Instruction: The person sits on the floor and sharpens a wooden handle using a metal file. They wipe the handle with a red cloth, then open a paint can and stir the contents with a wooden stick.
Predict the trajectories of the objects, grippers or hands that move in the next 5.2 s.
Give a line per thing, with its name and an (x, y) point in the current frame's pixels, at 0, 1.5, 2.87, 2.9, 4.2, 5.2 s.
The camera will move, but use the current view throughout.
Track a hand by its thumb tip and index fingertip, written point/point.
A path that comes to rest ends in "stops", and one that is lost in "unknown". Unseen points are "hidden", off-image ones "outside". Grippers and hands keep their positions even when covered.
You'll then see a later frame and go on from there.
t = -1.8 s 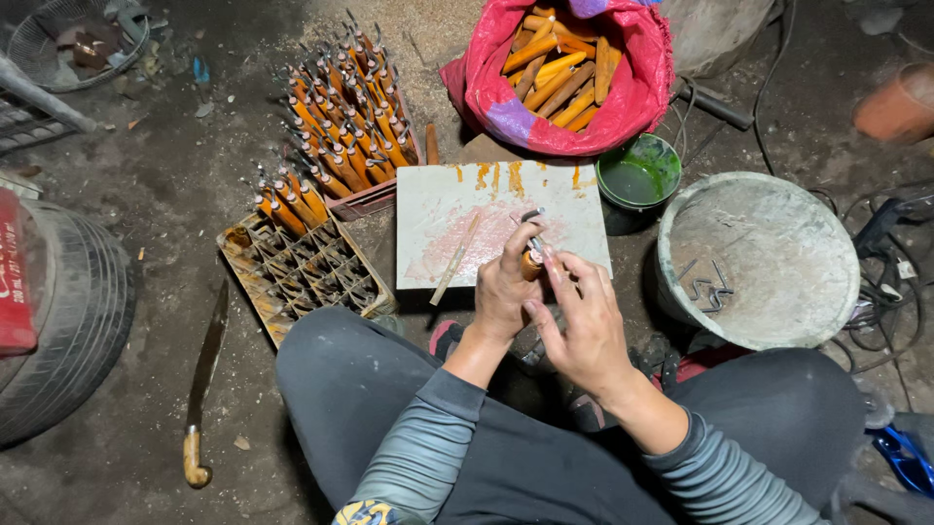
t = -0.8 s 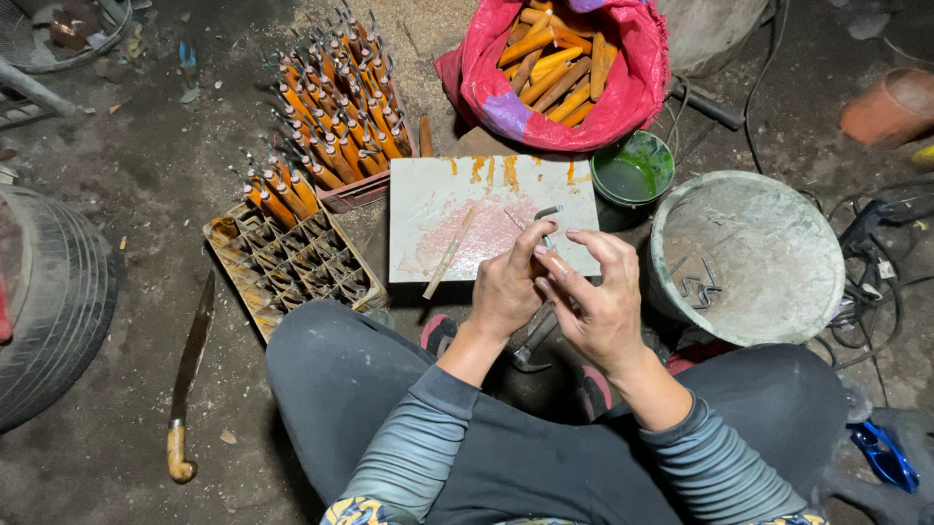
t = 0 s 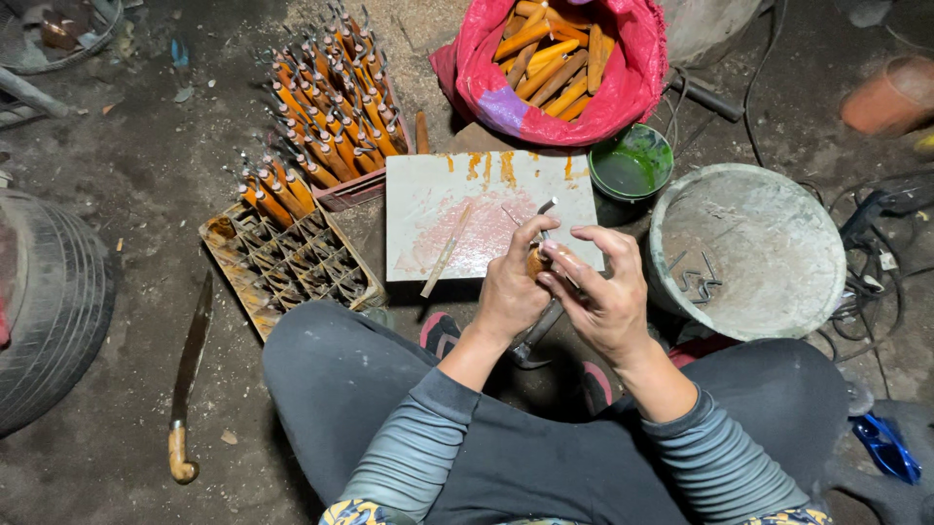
small carving tool with orange wooden handle: (539, 255) (526, 259) (534, 246) (534, 247) (520, 260) (286, 210)
left hand: (558, 265)/(545, 218) (543, 271)/(529, 229) (505, 215)/(534, 214) (507, 214)/(535, 214) (532, 227)/(522, 207) (261, 206)/(269, 185)
right hand: (541, 276)/(549, 243) (528, 294)/(557, 243) (567, 238)/(530, 276) (565, 238)/(529, 277) (514, 274)/(508, 287) (484, 350)/(486, 344)

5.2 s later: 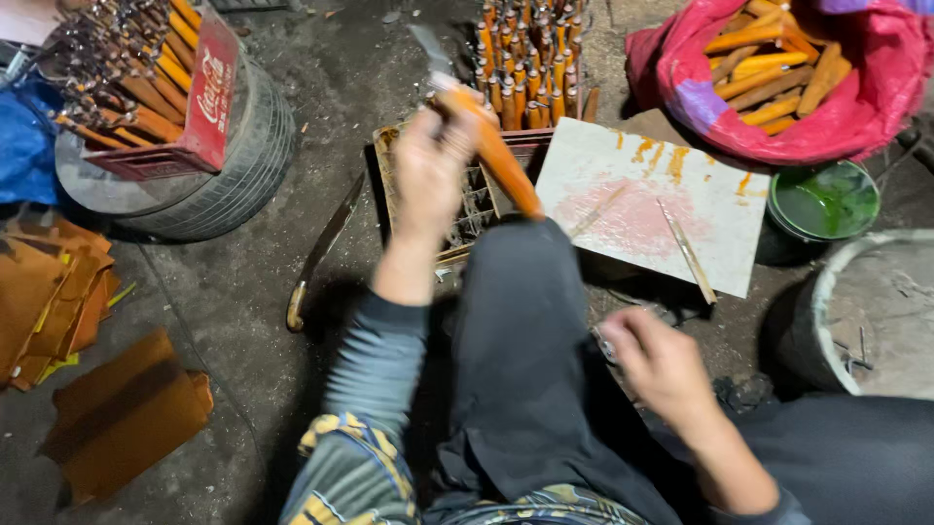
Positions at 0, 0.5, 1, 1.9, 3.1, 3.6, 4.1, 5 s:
small carving tool with orange wooden handle: (483, 134) (428, 132) (426, 135) hidden hidden hidden hidden hidden
black speckled cloth: hidden hidden hidden (825, 468) outside outside stops
bunch of bent metal pieces: hidden hidden hidden hidden outside outside (924, 456) outside
left hand: (467, 123)/(475, 107) (429, 121)/(412, 108) (432, 139)/(416, 125) (531, 180)/(546, 187) (825, 300)/(893, 254) (924, 313)/outside outside outside
right hand: (609, 329)/(611, 325) (771, 364)/(779, 365) (765, 359)/(775, 353) outside outside (789, 455)/(867, 454) (798, 458)/(837, 462) outside

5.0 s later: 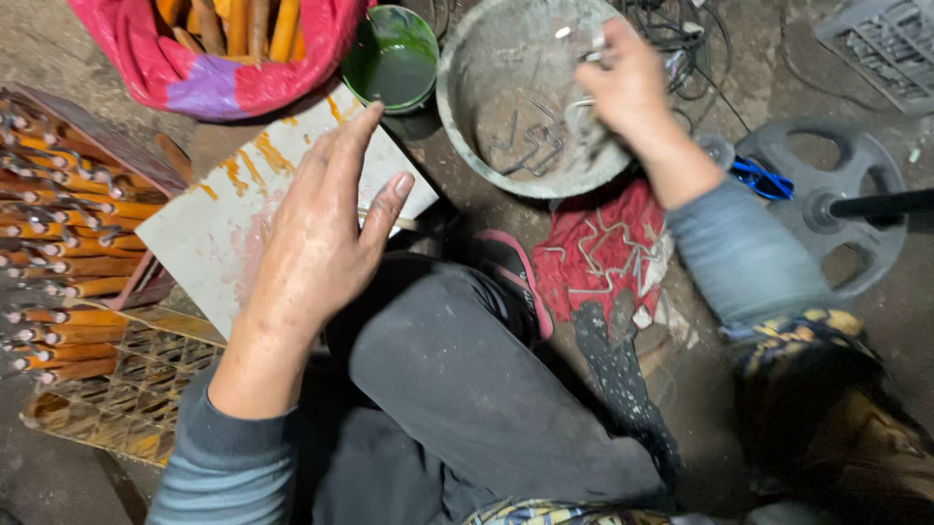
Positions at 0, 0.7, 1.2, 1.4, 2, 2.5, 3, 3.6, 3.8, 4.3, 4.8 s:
bunch of bent metal pieces: (587, 102) (536, 140) (494, 111) stops
bunch of bent metal pieces: (591, 260) (591, 260) (591, 260) (591, 260) (591, 260) (596, 249) (588, 244) (587, 243) (595, 243) (639, 252) (552, 120)
left hand: (405, 182)/(371, 105) (352, 186)/(313, 106) (338, 190)/(300, 108) (339, 193)/(301, 111) (405, 188)/(382, 110) (493, 205)/(484, 147) (493, 197)/(482, 142) (488, 202)/(476, 145) (486, 201)/(474, 142) stops
right hand: (586, 72)/(593, 49) (532, 140)/(551, 135) (499, 99)/(504, 86) (517, 111)/(512, 76) (662, 194)/(658, 191) (597, 282)/(599, 267) (573, 252)/(591, 248) (571, 250)/(593, 244) (580, 251)/(593, 252) (648, 228)/(646, 236) (596, 76)/(600, 55)

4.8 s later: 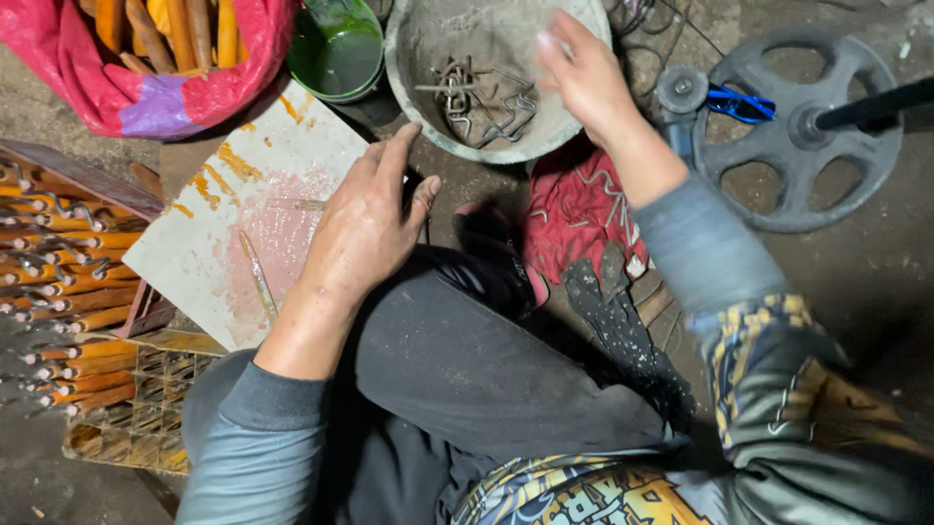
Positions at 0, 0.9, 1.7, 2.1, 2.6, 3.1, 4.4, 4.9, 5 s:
red and white cloth: (581, 211) (581, 211) (581, 211) (581, 211) (581, 211) (581, 211) (594, 218) (763, 93) hidden
bunch of bent metal pieces: (613, 201) (613, 201) (623, 193) (620, 189) (655, 165) (475, 94) hidden hidden hidden
left hand: (435, 183)/(410, 122) (445, 187)/(426, 129) (446, 191)/(427, 134) (442, 194)/(423, 138) (440, 191)/(420, 137) (431, 192)/(410, 139) (429, 197)/(409, 193) (434, 192)/(416, 174) (435, 193)/(417, 170)
right hand: (546, 32)/(549, 8) (572, 245)/(575, 232) (609, 208)/(629, 212) (614, 201)/(626, 213) (677, 162)/(671, 177) (665, 65)/(659, 76) (587, 260)/(604, 216) (917, 12)/outside unknown

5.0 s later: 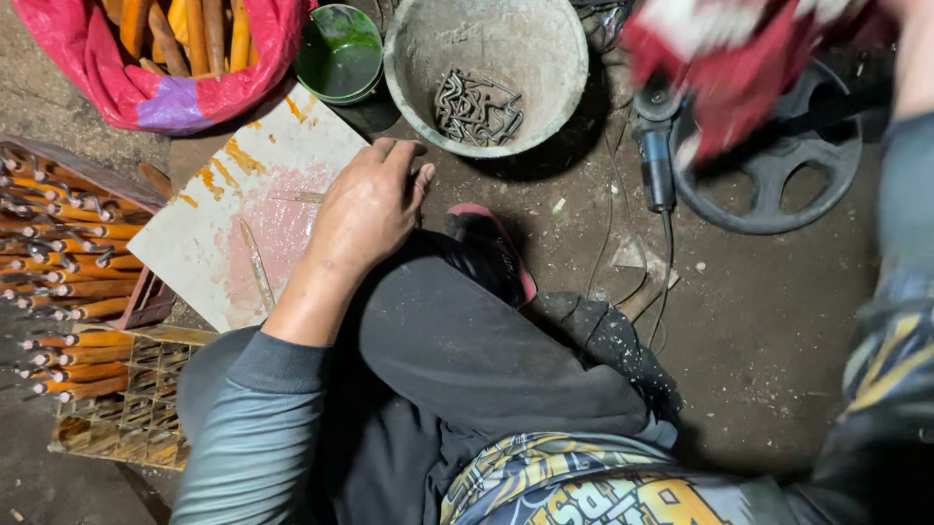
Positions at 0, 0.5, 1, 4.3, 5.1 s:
left hand: (429, 171)/(413, 151) (388, 187)/(366, 158) (138, 347)/(154, 369) outside (240, 480)/(264, 470)

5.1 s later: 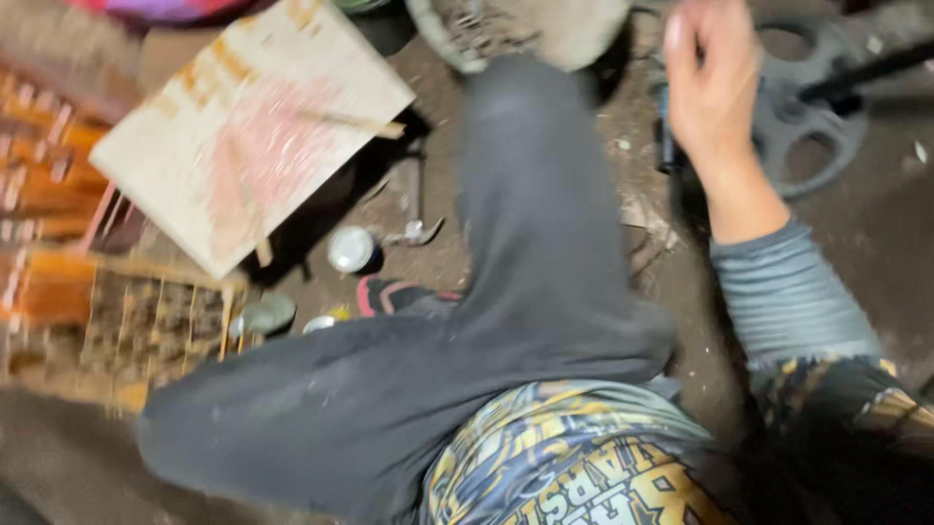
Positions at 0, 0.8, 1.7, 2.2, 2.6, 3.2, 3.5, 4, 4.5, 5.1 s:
machete with wooden handle: hidden outside outside (633, 19) (609, 150) (600, 177) (609, 86) (658, 100) (663, 106) (600, 80)
red and white cloth: hidden outside outside (718, 89) (591, 136) (607, 160) (612, 160) (604, 112) (591, 166) (599, 145)
left hand: (229, 453)/(256, 443) (581, 16)/(581, 45) outside (621, 148)/(624, 95) (582, 179)/(582, 158) (506, 281)/(511, 240) (571, 172)/(562, 126) (559, 144)/(546, 114) (585, 168)/(590, 151) (608, 116)/(594, 104)
right hand: (676, 35)/(684, 42) (766, 40)/(753, 61) outside (762, 0)/outside (642, 45)/(633, 56) (693, 41)/(640, 46) (668, 92)/(599, 99) (634, 108)/(606, 95) (639, 113)/(644, 99) (626, 110)/(610, 98)

